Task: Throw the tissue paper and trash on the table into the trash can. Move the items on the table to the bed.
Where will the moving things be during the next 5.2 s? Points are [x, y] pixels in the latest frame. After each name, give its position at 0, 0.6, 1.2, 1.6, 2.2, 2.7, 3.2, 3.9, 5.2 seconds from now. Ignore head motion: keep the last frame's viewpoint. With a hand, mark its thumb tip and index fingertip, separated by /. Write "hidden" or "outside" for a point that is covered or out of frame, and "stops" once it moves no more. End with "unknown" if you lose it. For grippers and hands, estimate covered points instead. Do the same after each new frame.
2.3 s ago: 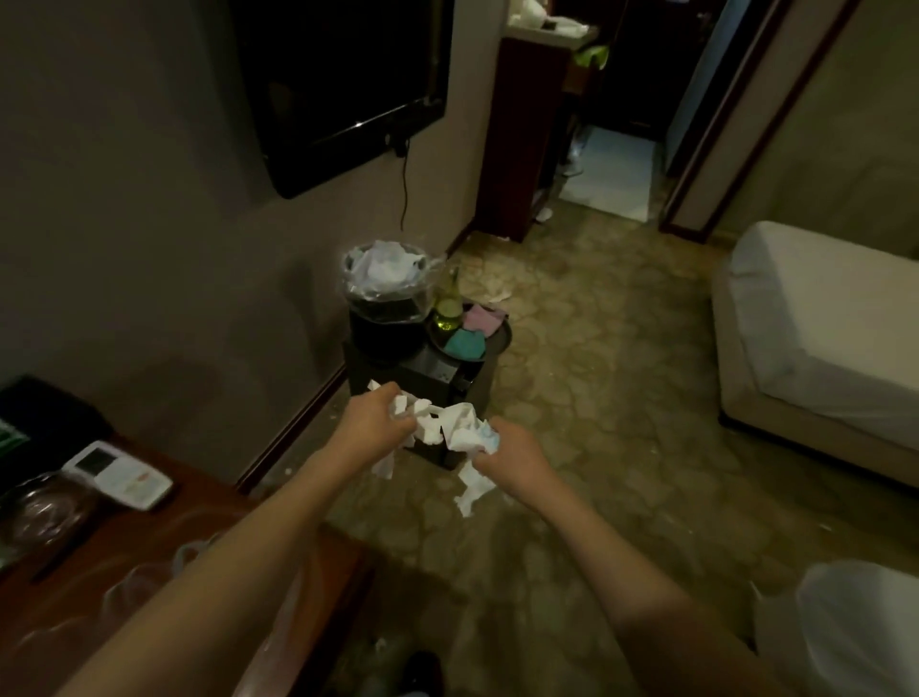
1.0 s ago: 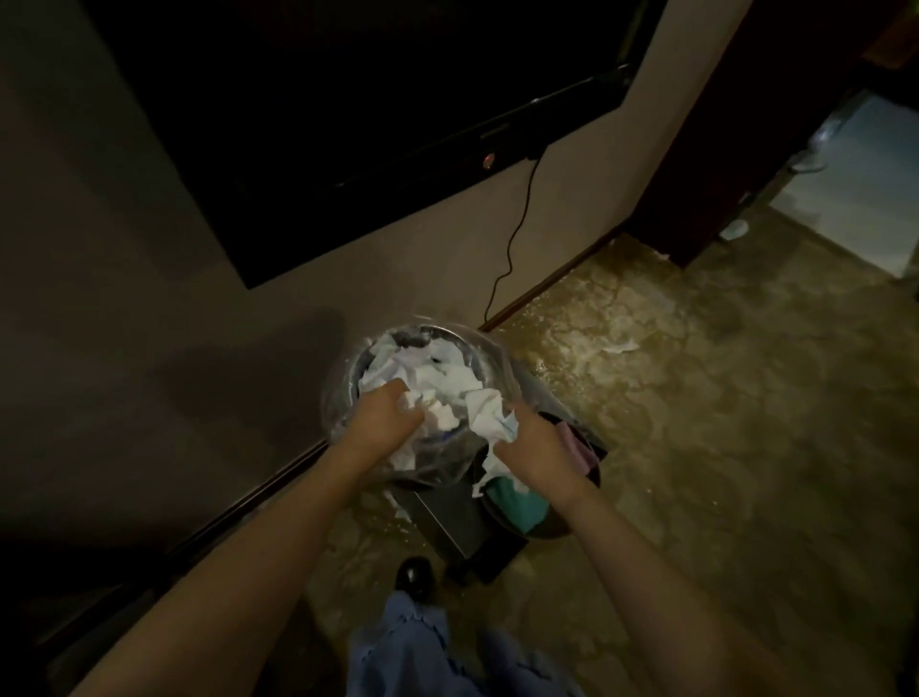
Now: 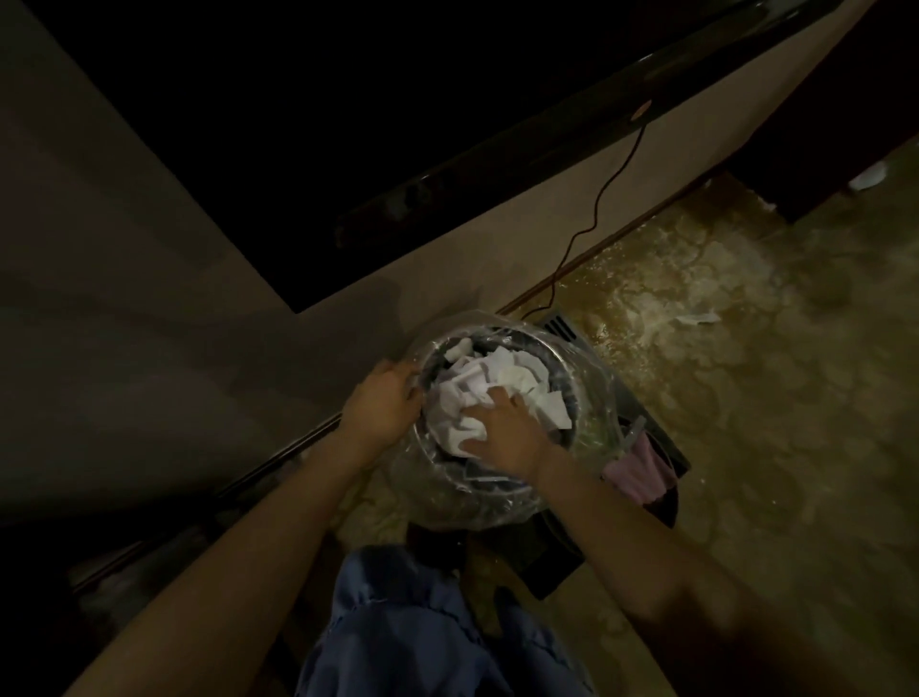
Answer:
left hand: [419, 382]/[418, 373] [427, 492]/[413, 487] outside outside unknown
right hand: [462, 433]/[461, 398] [534, 504]/[528, 446] outside outside unknown

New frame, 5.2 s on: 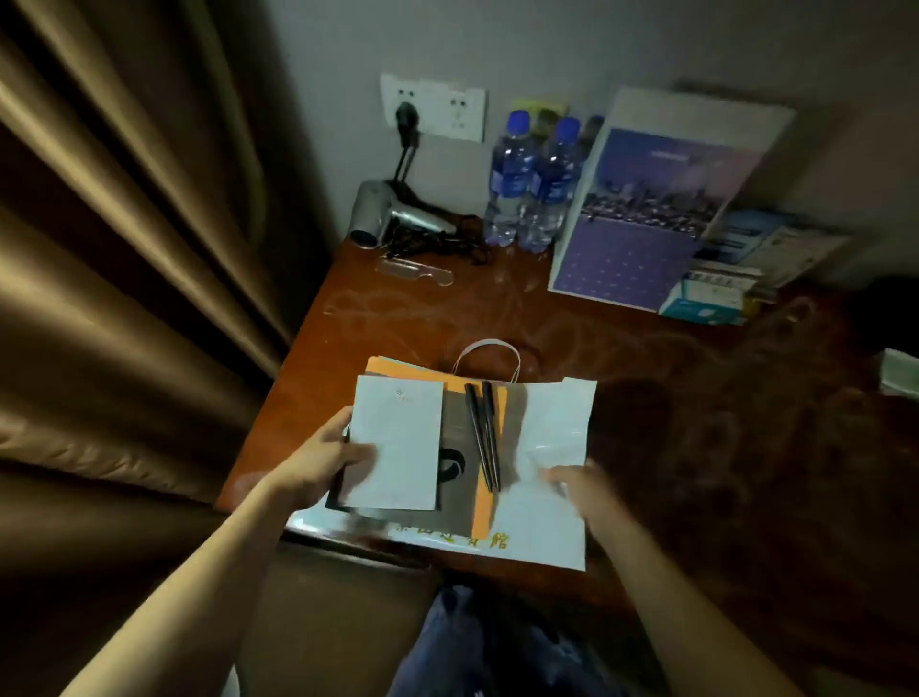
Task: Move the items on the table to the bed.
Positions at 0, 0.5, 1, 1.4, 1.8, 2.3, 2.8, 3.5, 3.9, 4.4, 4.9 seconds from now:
white paper bag: [528, 474] [879, 648] outside hidden hidden hidden hidden hidden hidden hidden hidden
stack of notepad, booklets and pens: [419, 446] [707, 490] outside outside hidden hidden hidden hidden hidden hidden hidden
left hand: [376, 449]/[384, 411] [694, 481]/[721, 441] outside outside unknown
right hand: [544, 479]/[541, 476] outside outside unknown

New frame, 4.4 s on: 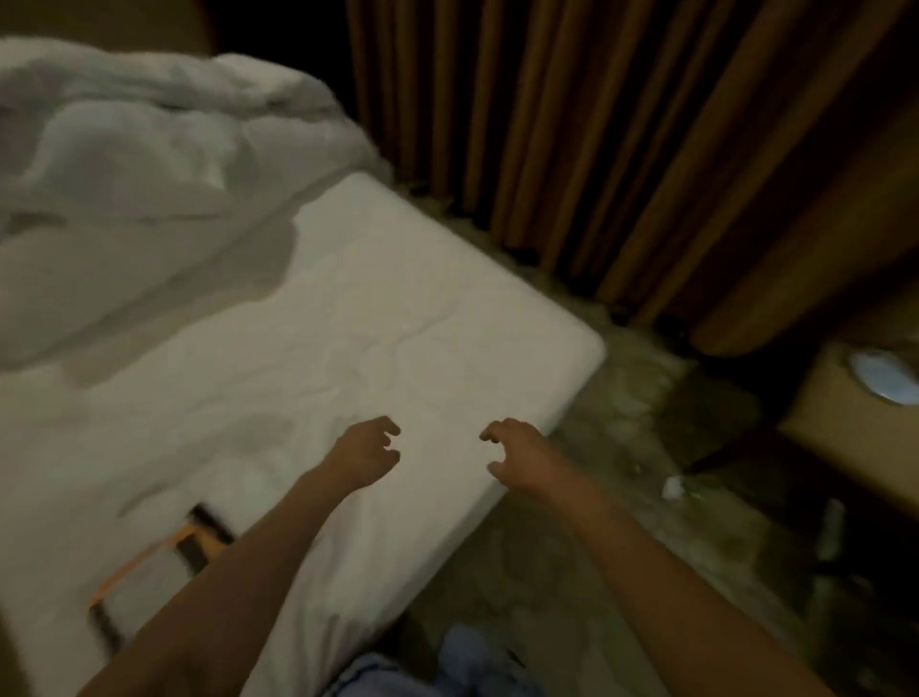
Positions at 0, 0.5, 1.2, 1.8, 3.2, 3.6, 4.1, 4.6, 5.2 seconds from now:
left hand: [395, 454]/[395, 436] [854, 457]/[856, 440] outside outside outside outside outside outside outside
right hand: [488, 459]/[480, 430] outside outside outside outside outside outside outside outside

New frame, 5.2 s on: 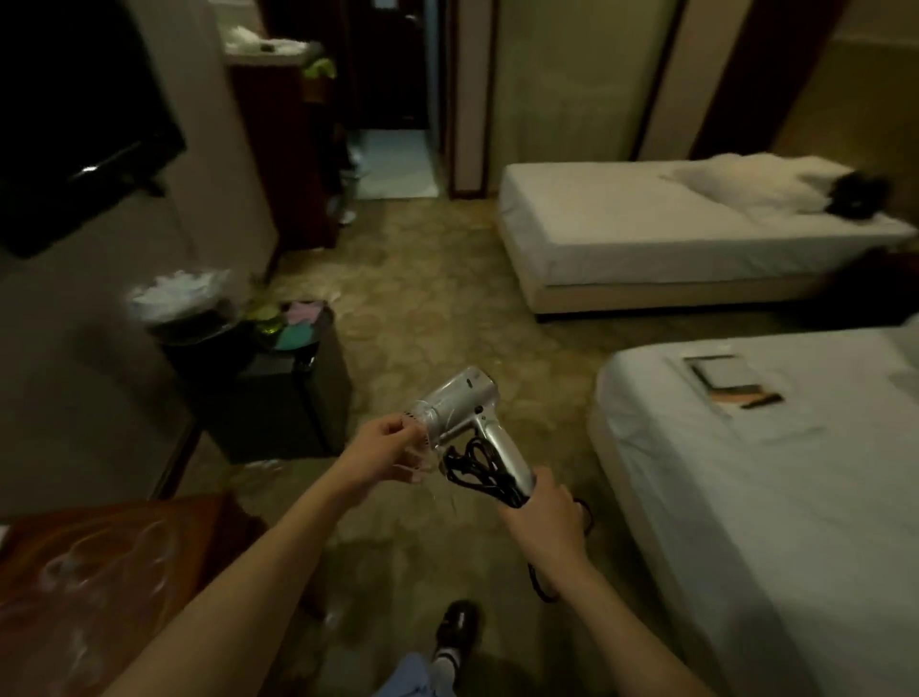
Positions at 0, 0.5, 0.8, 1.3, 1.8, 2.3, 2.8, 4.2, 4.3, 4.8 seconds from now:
silver hair dryer with black cord: [472, 415] [641, 354] [753, 388] [811, 365] [781, 368] [772, 377] [760, 374] stops
clear plastic comb: [429, 460] [583, 343] [693, 369] [763, 350] [732, 346] [726, 364] hidden hidden hidden hidden
left hand: [422, 430]/[429, 439] [596, 316]/[592, 320] [709, 342]/[709, 350] [774, 338]/[774, 342] [739, 337]/[741, 338] [734, 356]/[730, 358] [724, 347]/[718, 348] outside outside outside
right hand: [497, 497]/[518, 479] [636, 397]/[653, 399] [735, 418]/[754, 429] [801, 382]/[817, 395] [767, 368]/[777, 383] [737, 367]/[767, 386] [751, 375]/[764, 389] [614, 681]/outside outside outside

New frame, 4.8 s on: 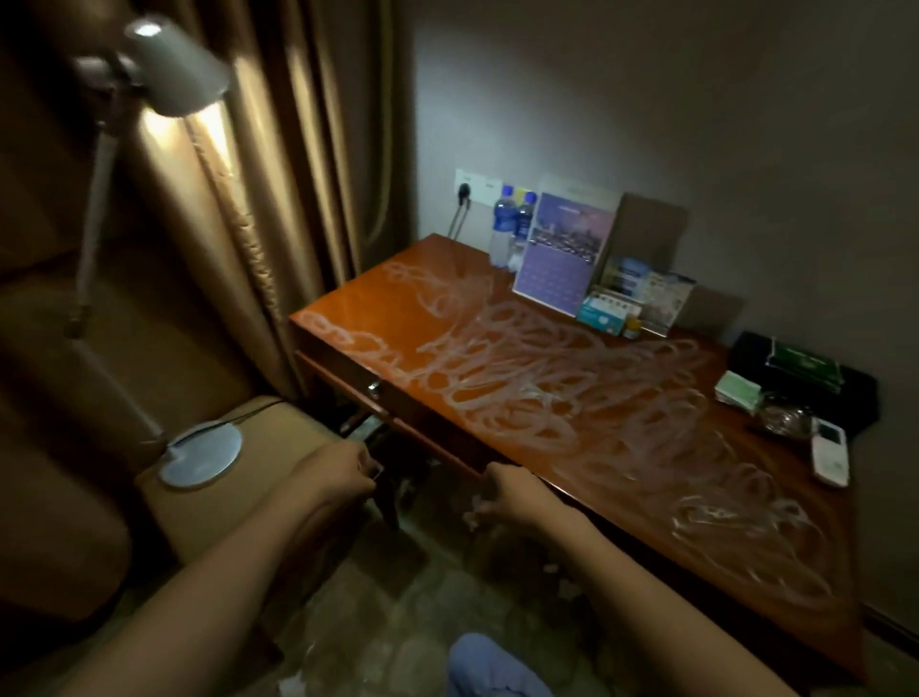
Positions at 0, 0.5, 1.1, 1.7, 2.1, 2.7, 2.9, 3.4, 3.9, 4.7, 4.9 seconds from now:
water bottle with blue cap: [503, 226] [503, 226] [503, 226] [504, 220] [504, 233] [474, 233] [466, 231] [541, 277] [716, 637] hidden hidden
water bottle with blue cap: [524, 230] [524, 230] [524, 230] [522, 219] [523, 227] [499, 241] [492, 245] [566, 301] outside hidden hidden
left hand: [370, 478]/[368, 468] [434, 300]/[430, 287] [466, 214]/[470, 206] [503, 218]/[508, 197] [499, 232]/[507, 219] [486, 212]/[485, 220] [475, 201]/[481, 218] [557, 248]/[576, 262] [769, 658]/[806, 684] unknown
right hand: [473, 510]/[480, 485] [488, 318]/[499, 307] [506, 227]/[516, 217] [507, 216]/[521, 210] [514, 219]/[528, 211] [486, 236]/[503, 222] [477, 237]/[497, 228] [553, 279]/[583, 271] [728, 685]/outside unknown

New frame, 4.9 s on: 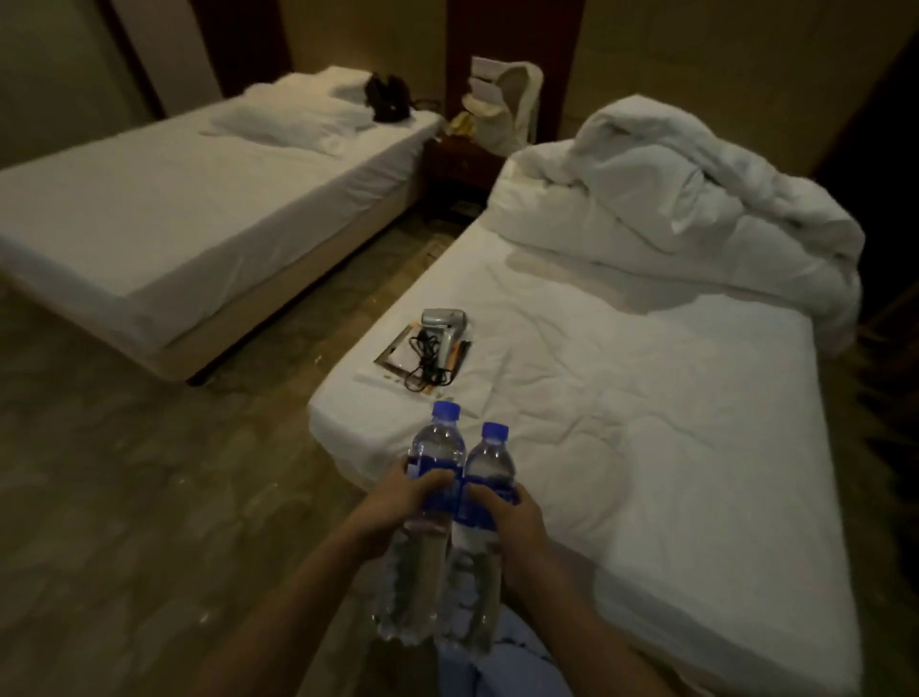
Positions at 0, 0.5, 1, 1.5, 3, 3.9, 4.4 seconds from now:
water bottle with blue cap: [424, 520] [444, 365] [450, 358] [455, 345] hidden hidden hidden
water bottle with blue cap: [480, 535] [478, 374] [471, 368] [472, 364] hidden hidden hidden
left hand: [448, 473]/[447, 461] [465, 350]/[464, 359] [467, 351]/[465, 361] [459, 355]/[463, 353] unknown
right hand: [466, 492]/[475, 483] [474, 359]/[481, 362] [469, 363]/[478, 370] [471, 371]/[489, 376] unknown

